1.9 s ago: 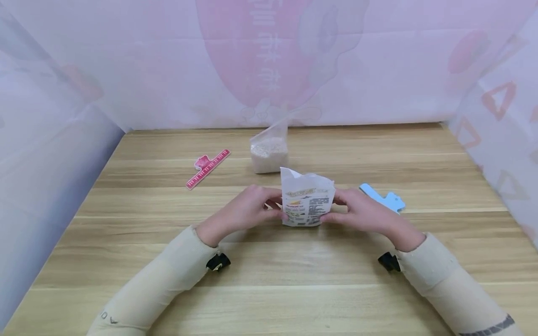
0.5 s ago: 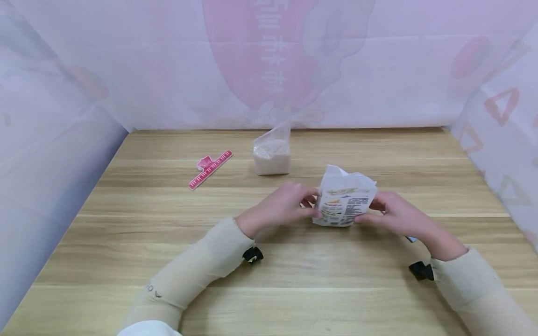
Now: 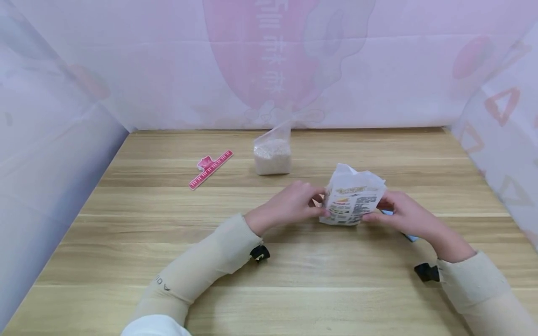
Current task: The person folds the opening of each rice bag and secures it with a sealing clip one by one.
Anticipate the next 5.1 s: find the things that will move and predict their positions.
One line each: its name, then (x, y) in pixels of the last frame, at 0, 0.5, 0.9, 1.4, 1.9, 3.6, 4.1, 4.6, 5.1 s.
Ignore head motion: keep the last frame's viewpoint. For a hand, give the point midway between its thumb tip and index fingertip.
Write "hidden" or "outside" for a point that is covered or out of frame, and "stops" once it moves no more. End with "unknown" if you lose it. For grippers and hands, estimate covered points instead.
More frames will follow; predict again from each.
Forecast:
left hand: (322, 208) (337, 178) (343, 174) (341, 164) (342, 168) (337, 164) stops
right hand: (353, 210) (363, 187) (361, 176) (354, 169) (351, 170) (357, 172) (354, 178) stops

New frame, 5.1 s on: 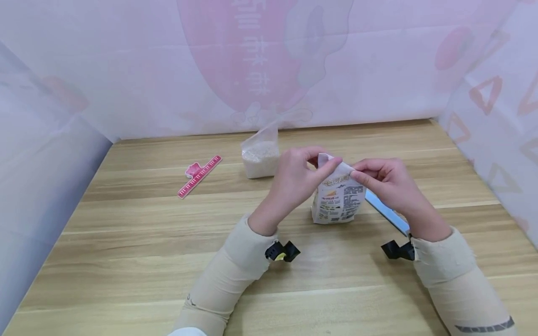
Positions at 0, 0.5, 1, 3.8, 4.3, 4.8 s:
left hand: (330, 162) (332, 162) (333, 163) (338, 170) stops
right hand: (342, 174) (338, 167) (335, 169) (349, 181) (350, 182) (368, 174)

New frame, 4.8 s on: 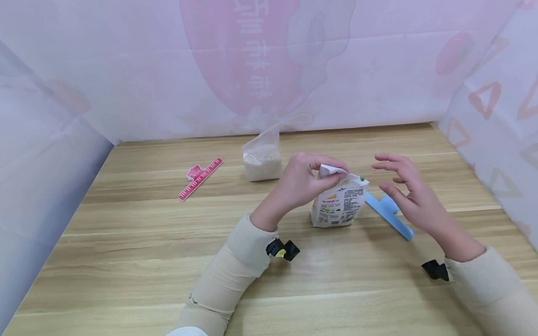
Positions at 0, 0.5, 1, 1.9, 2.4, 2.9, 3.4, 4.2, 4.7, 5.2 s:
blue sealing clip: (389, 213) (389, 213) (388, 213) (391, 207) (389, 190) (390, 181) (387, 186) (382, 191) stops
right hand: (369, 177) (376, 185) (377, 203) (375, 193) (382, 181) (387, 171) (388, 180) (379, 185) (372, 186) (368, 192)

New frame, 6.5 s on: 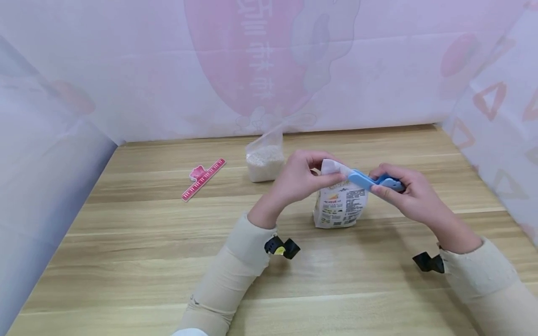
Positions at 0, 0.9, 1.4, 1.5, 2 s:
blue sealing clip: (377, 185) (366, 181) (355, 175) (354, 173) hidden
right hand: (363, 185) (352, 181) (344, 177) (343, 176) unknown

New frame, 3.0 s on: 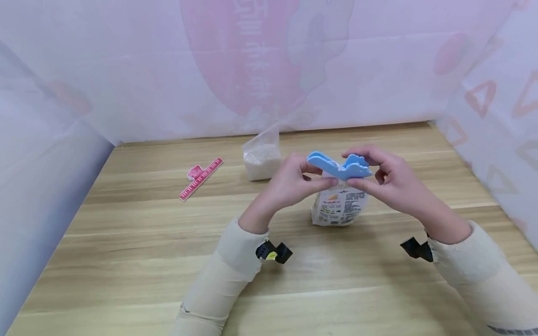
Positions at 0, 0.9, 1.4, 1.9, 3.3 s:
left hand: (328, 180) (301, 207) (312, 207) (314, 206) unknown
right hand: (339, 171) (352, 209) (345, 208) (344, 206) unknown

